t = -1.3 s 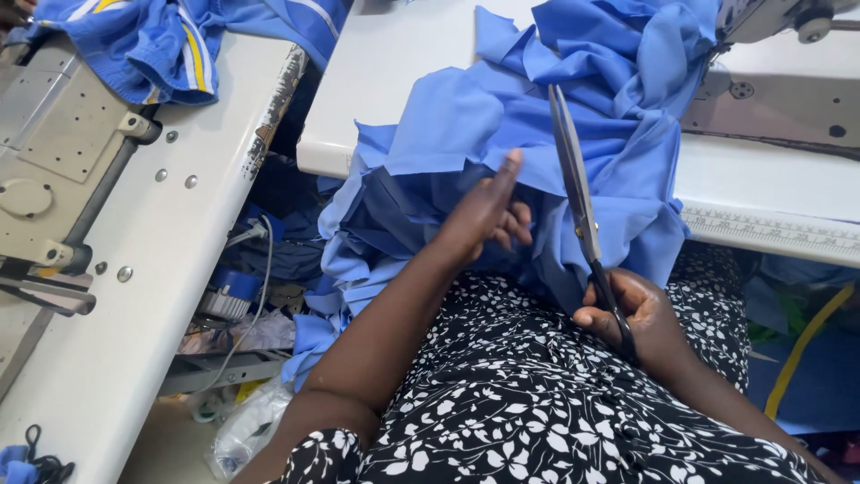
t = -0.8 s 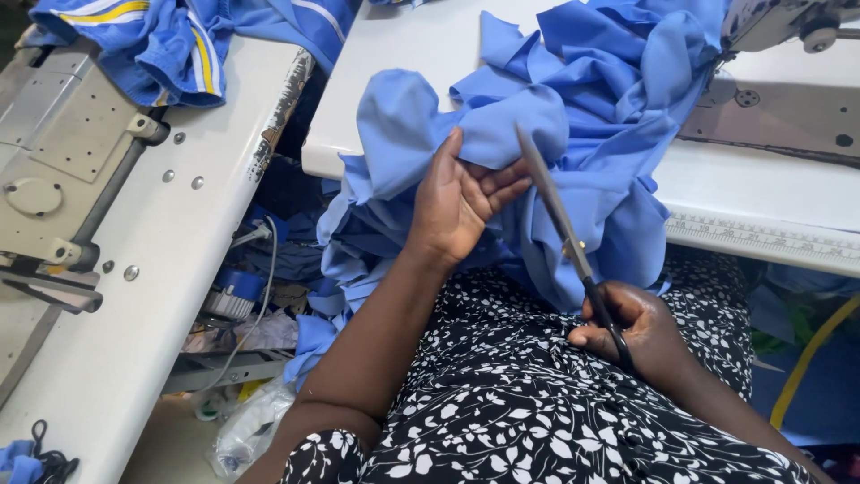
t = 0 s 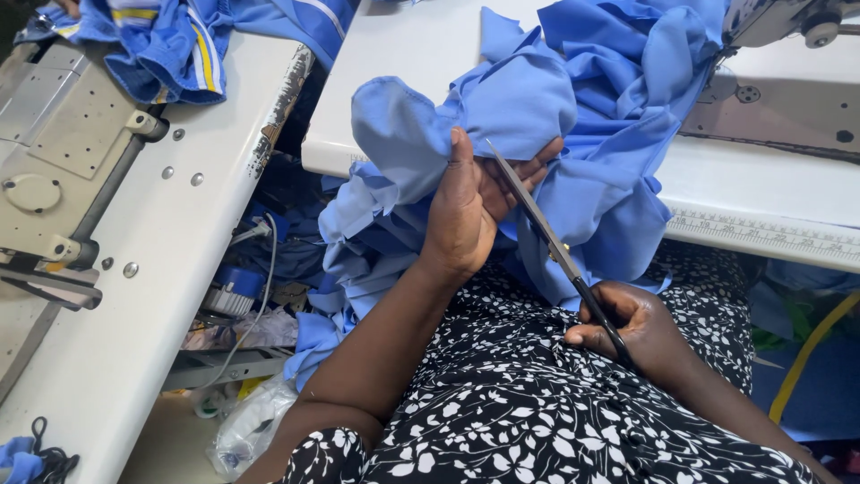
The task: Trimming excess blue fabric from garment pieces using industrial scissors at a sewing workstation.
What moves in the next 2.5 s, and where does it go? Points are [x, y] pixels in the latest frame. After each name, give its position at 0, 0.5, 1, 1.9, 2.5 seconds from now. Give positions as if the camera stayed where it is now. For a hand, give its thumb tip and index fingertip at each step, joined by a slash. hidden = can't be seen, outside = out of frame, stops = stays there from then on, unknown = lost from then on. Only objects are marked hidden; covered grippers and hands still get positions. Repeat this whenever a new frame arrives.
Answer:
large black-handled scissors: [559, 253] [577, 242] [589, 239] [569, 245] [850, 244]
light blue fabric pieces: [531, 128] [520, 137] [539, 142] [545, 119] [438, 117]
left hand: [450, 124]/[532, 123] [499, 143]/[502, 147] [502, 114]/[527, 129] [473, 123]/[537, 123] [359, 87]/[335, 49]
right hand: [564, 338]/[581, 324] [569, 330]/[587, 317] [579, 342]/[591, 314] [563, 328]/[586, 323] [841, 306]/[855, 322]

